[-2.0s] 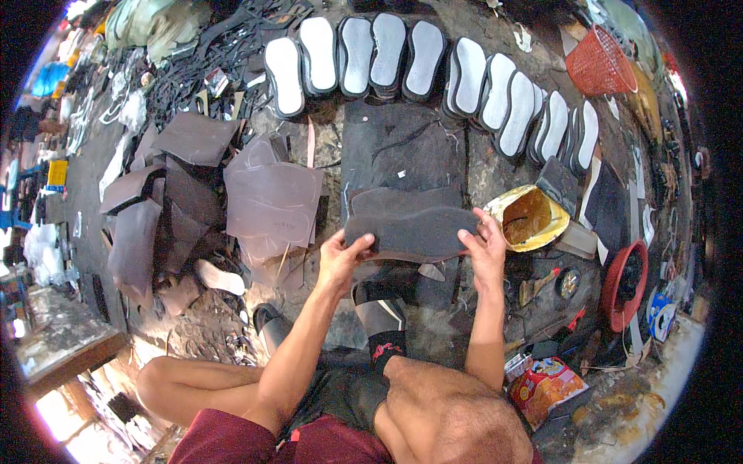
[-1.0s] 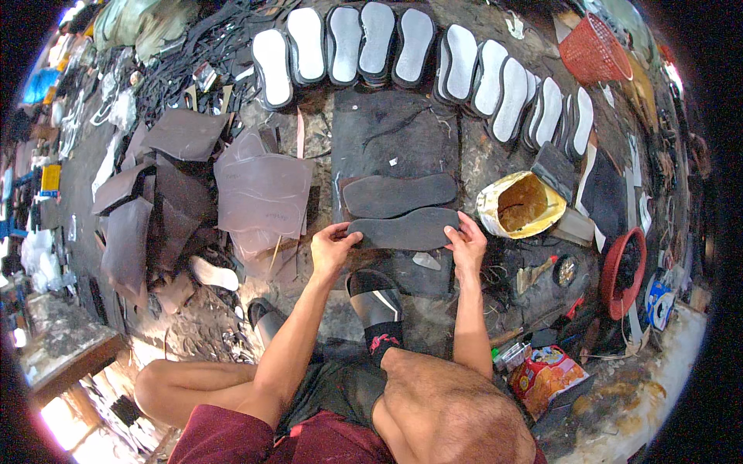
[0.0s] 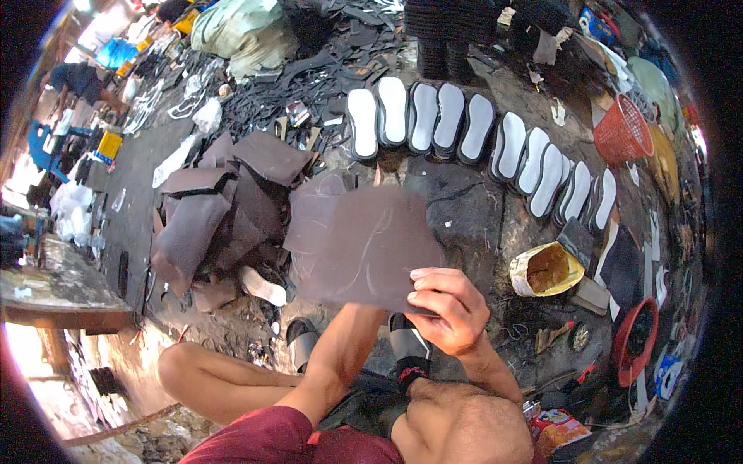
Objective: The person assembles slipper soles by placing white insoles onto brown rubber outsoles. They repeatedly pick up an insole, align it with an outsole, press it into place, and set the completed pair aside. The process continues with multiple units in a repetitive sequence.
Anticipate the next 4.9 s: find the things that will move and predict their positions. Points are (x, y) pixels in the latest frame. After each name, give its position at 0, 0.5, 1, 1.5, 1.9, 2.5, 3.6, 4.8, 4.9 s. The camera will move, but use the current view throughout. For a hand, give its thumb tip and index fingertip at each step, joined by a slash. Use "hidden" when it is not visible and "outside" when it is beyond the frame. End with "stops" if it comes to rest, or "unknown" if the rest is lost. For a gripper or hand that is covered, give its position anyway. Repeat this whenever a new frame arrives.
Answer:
black sole with white insole: hidden hidden (385, 264) (387, 245) (389, 245) (392, 246) (419, 214) (375, 188) (377, 187)
black sole with white insole: hidden hidden hidden hidden hidden hidden hidden (424, 267) (411, 282)
brown rubber sheet: (369, 247) (350, 258) (323, 300) (331, 304) (331, 288) (396, 275) (425, 237) (445, 240) (434, 249)
left hand: (383, 221)/(398, 218) (342, 196)/(365, 180) (333, 230)/(370, 207) (325, 243)/(359, 214) (321, 238)/(347, 198) (369, 275)/(378, 230) (405, 264)/(411, 210) (340, 212)/(337, 201) (348, 201)/(345, 175)
right hand: (404, 307)/(413, 295) (384, 361)/(377, 340) (400, 346)/(415, 348) (405, 286)/(438, 240) (383, 296)/(433, 230) (413, 279)/(418, 253) (398, 257)/(437, 210) (451, 258)/(456, 226) (434, 273)/(451, 215)

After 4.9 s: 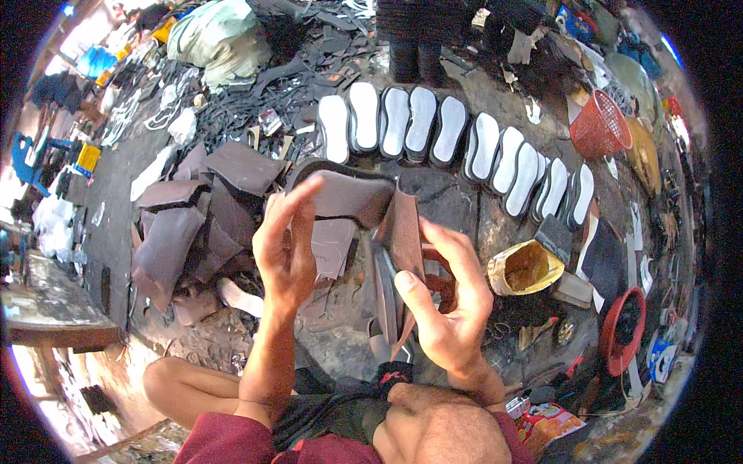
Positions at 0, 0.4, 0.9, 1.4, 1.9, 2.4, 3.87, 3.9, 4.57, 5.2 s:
black sole with white insole: (345, 195) (354, 237) (356, 192) (353, 206) (376, 267) hidden hidden hidden hidden hidden
black sole with white insole: (383, 290) (340, 348) (322, 340) (307, 333) (295, 327) hidden hidden hidden hidden hidden
brown rubber sheet: (405, 255) (376, 328) (332, 278) (329, 284) (339, 324) (347, 290) (409, 269) (403, 272) (397, 271) (218, 219)
left hand: (316, 211)/(311, 184) (342, 234)/(334, 206) (332, 249)/(343, 217) (335, 271)/(346, 235) (353, 298)/(357, 255) (248, 253)/(332, 235) (368, 254)/(363, 252) (368, 257)/(358, 252) (379, 264)/(359, 251) (247, 248)/(244, 245)
right hand: (405, 280)/(420, 220) (389, 318)/(406, 217) (385, 275)/(392, 229) (387, 265)/(404, 257) (394, 295)/(421, 289) (399, 278)/(414, 269) (392, 232)/(394, 222) (398, 230)/(400, 215) (400, 264)/(404, 241) (437, 255)/(446, 240)

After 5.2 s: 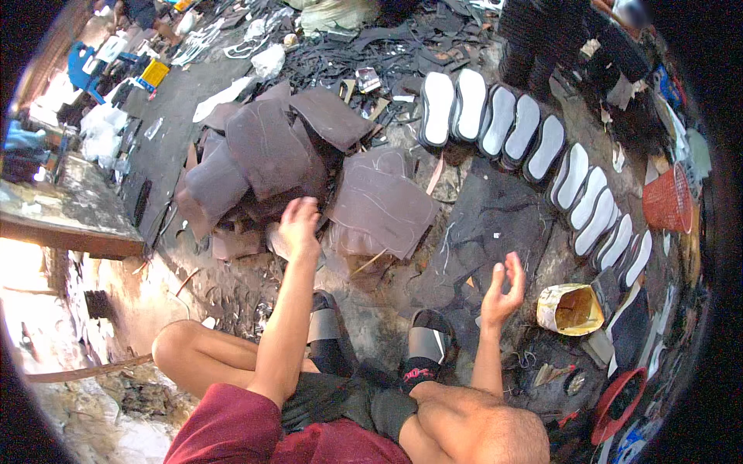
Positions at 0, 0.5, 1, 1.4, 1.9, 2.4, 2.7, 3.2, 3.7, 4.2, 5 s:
brown rubber sheet: (383, 209) (385, 202) (402, 204) (452, 219) (449, 256) stops
brown rubber sheet: hidden (345, 179) (357, 189) (367, 204) (406, 204) stops
black sole with white insole: (637, 259) (637, 259) (637, 259) (637, 259) (637, 259) (632, 250) (635, 255) (643, 268) (634, 254) (647, 275) (508, 249)
left hand: (306, 201)/(302, 197) (341, 199)/(347, 203) (391, 231)/(382, 210) (326, 206)/(320, 192) (407, 243)/(417, 217) (432, 292)/(445, 271) (448, 289)/(461, 267) (446, 293)/(459, 271) (448, 289)/(460, 268) (452, 287)/(464, 271) (473, 293)/(455, 245)
right hand: (500, 267)/(512, 254) (383, 238)/(384, 222) (395, 235)/(388, 232) (496, 239)/(494, 237) (552, 287)/(568, 279) (609, 270)/(634, 273) (611, 274)/(635, 279) (627, 281)/(632, 284) (612, 270)/(629, 275) (631, 282)/(625, 283) (498, 313)/(497, 285)

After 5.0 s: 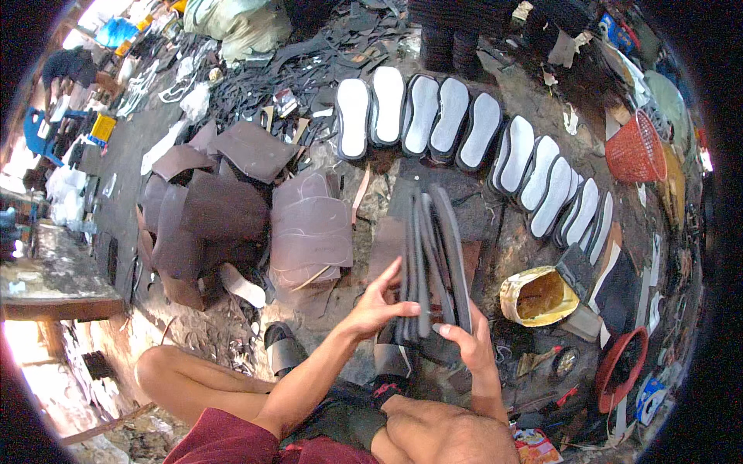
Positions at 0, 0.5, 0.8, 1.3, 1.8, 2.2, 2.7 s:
brown rubber sheet: (392, 249) (392, 249) (392, 249) (432, 237) (429, 245) stops
stack of white-topped soles: (416, 264) (292, 230) (308, 230) stops
black sole with white insole: (450, 258) (469, 342) (473, 354) (492, 367) (472, 278) (430, 278) (423, 277)
black sole with white insole: (434, 262) (454, 299) (471, 323) (486, 352) stops
left hand: (419, 308)/(400, 258) (286, 253)/(270, 233) (399, 289)/(405, 263) (433, 236)/(434, 228) (414, 270)/(415, 253) (380, 269)/(375, 254) (375, 269)/(368, 256)
right hand: (449, 325)/(448, 294) (460, 386)/(494, 358) (451, 383)/(499, 357) (475, 378)/(505, 349) (506, 292)/(536, 267) (473, 284)/(484, 273) (461, 285)/(473, 273)

